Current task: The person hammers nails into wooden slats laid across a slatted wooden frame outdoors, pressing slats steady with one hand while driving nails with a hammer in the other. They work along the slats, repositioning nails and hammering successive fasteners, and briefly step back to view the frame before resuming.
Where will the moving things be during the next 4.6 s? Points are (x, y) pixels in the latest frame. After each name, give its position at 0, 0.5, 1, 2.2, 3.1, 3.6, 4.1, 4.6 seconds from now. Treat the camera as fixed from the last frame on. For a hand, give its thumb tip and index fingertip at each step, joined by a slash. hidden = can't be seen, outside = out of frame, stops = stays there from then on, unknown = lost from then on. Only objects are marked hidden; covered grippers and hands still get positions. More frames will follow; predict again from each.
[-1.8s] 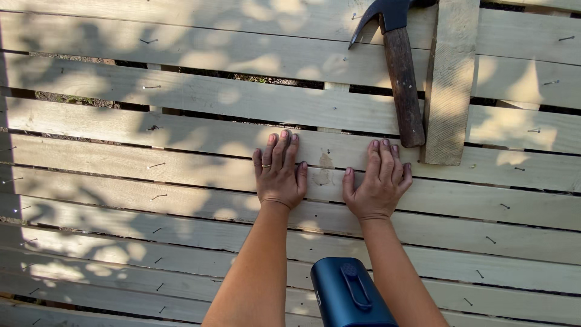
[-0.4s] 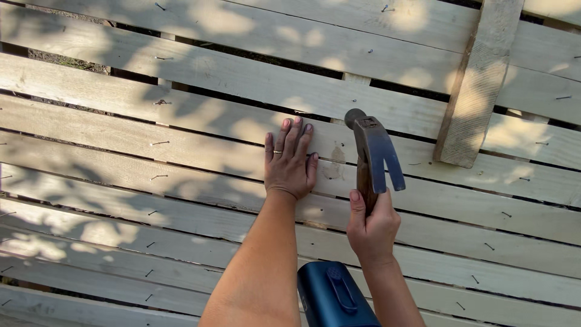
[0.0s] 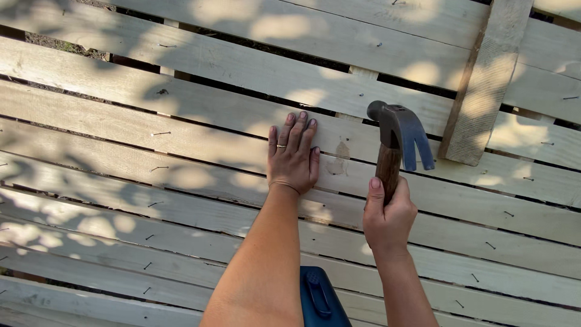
claw hammer with wooden handle: (392, 156) (383, 188) (442, 24) (451, 7) (451, 7) (445, 28) (382, 131) (442, 130)
left hand: (318, 144)/(315, 112) (317, 147)/(314, 116) (318, 147)/(314, 116) (325, 109)/(319, 70) (327, 110)/(326, 74) (331, 111)/(332, 76) (332, 114)/(332, 80) (325, 116)/(333, 81)
right hand: (372, 187)/(377, 194) (361, 201)/(370, 188) (437, 73)/(447, 61) (371, 119)/(411, 89) (405, 68)/(439, 33) (424, 59)/(429, 64) (372, 153)/(372, 163) (405, 164)/(401, 163)

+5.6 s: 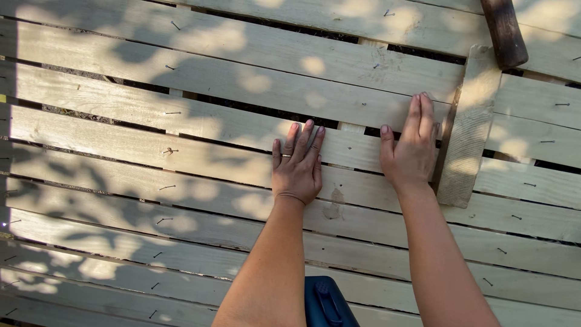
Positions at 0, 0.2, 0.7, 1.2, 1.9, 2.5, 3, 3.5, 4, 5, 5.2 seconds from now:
claw hammer with wooden handle: (499, 23) (499, 23) (499, 23) (499, 23) (499, 23) (499, 23) (499, 23) (476, 15) (373, 151) (418, 175) (373, 135)
short wooden block: (470, 125) (474, 128) (473, 129) (465, 138) stops
long pale wooden slat: (363, 104) (363, 104) (356, 107) (353, 109) (348, 111) stops
left hand: (320, 153)/(325, 119) (316, 152)/(321, 116) (324, 120)/(320, 78) (324, 121)/(320, 83) (340, 104)/(340, 68) (344, 101)/(342, 65) (344, 101)/(341, 67) (345, 102)/(343, 64) (339, 105)/(340, 75) stops
right hand: (384, 120)/(418, 85) (385, 129)/(421, 96) (381, 126)/(411, 96) (356, 127)/(388, 86) (356, 128)/(391, 88) (359, 120)/(392, 81) (410, 58)/(439, 18) (441, 36)/(437, 68) (355, 185)/(364, 185) (379, 185)/(385, 178) (361, 171)/(371, 178)

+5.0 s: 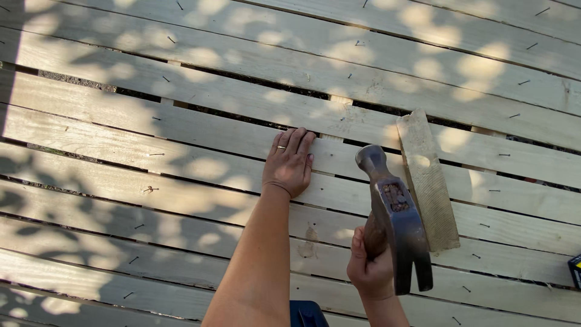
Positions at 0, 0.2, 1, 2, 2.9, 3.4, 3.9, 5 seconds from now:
claw hammer with wooden handle: (384, 218) (347, 177) (362, 216) outside outside hidden outside outside
left hand: (317, 147)/(319, 119) (317, 145)/(321, 118) (318, 141)/(323, 99) (257, 301)/(239, 265) outside outside outside outside
right hand: (355, 223)/(361, 217) (339, 208)/(350, 215) (347, 220)/(385, 213) (378, 294)/(363, 296) outside outside outside outside

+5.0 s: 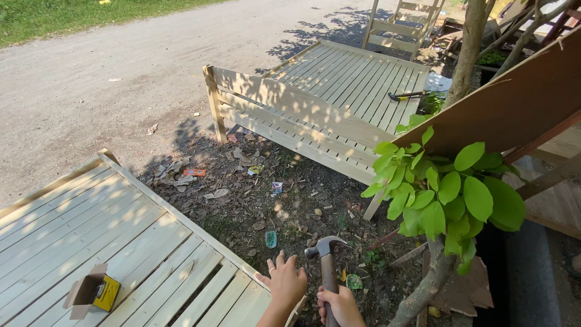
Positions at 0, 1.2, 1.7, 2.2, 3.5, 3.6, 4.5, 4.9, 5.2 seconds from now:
claw hammer with wooden handle: (328, 271) (319, 191) (276, 162) (235, 131) (69, 116) (58, 119) outside outside outside
left hand: (302, 272)/(295, 258) (293, 197)/(284, 192) (258, 166)/(253, 165) (210, 142)/(202, 142) (50, 138)/(37, 148) (45, 141)/(32, 153) outside outside outside
right hand: (314, 287)/(314, 285) (311, 201)/(311, 203) (271, 171)/(276, 174) (234, 138)/(235, 141) (77, 121)/(82, 123) (67, 122)/(69, 124) outside outside outside

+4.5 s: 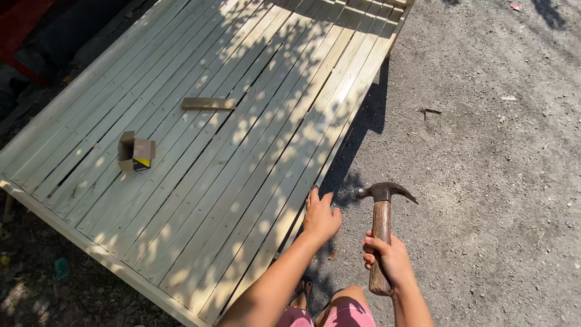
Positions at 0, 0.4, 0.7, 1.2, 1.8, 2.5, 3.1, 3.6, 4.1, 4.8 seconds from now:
claw hammer with wooden handle: (381, 227) (383, 154) (366, 106) (323, 81) (261, 69) (253, 52) (253, 52) (253, 52) (256, 56) (310, 91)
left hand: (340, 206)/(332, 187) (339, 140)/(326, 128) (322, 120)/(307, 116) (298, 102)/(285, 100) (258, 104)/(243, 106) (220, 85)/(204, 78) (248, 94)/(233, 95) (250, 94)/(231, 97) (248, 92)/(227, 93) (251, 93)/(233, 93)
right hand: (367, 238)/(368, 235) (372, 163)/(372, 164) (359, 116)/(358, 117) (323, 92)/(323, 92) (270, 74)/(255, 63) (247, 86)/(239, 74) (251, 92)/(245, 78) (253, 94)/(246, 79) (258, 64)/(265, 54) (313, 99)/(311, 84)

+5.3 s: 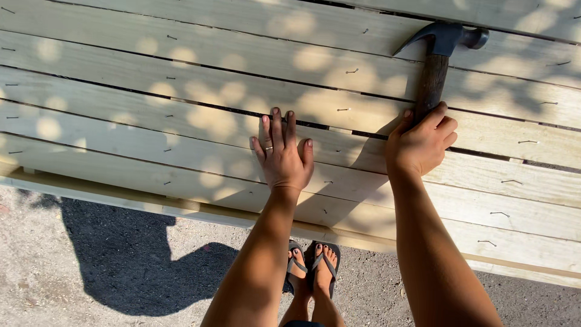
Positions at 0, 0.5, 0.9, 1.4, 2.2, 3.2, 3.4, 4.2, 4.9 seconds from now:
long pale wooden slat: (324, 212) (324, 212) (324, 212) (324, 212) (318, 211) (318, 208) (315, 212) (310, 214) (329, 209)
left hand: (319, 123)/(292, 83) (317, 121)/(291, 80) (314, 118)/(293, 80) (325, 110)/(318, 63) (306, 199)/(306, 172) (311, 196)/(304, 180) (310, 199)/(303, 180) (302, 204)/(304, 184) (322, 203)/(319, 181)
right hand: (407, 93)/(458, 77) (334, 162)/(369, 122) (334, 154)/(368, 113) (336, 145)/(358, 100) (354, 181)/(357, 158) (344, 207)/(346, 187) (340, 209)/(344, 189) (331, 213)/(341, 191) (347, 209)/(359, 184)

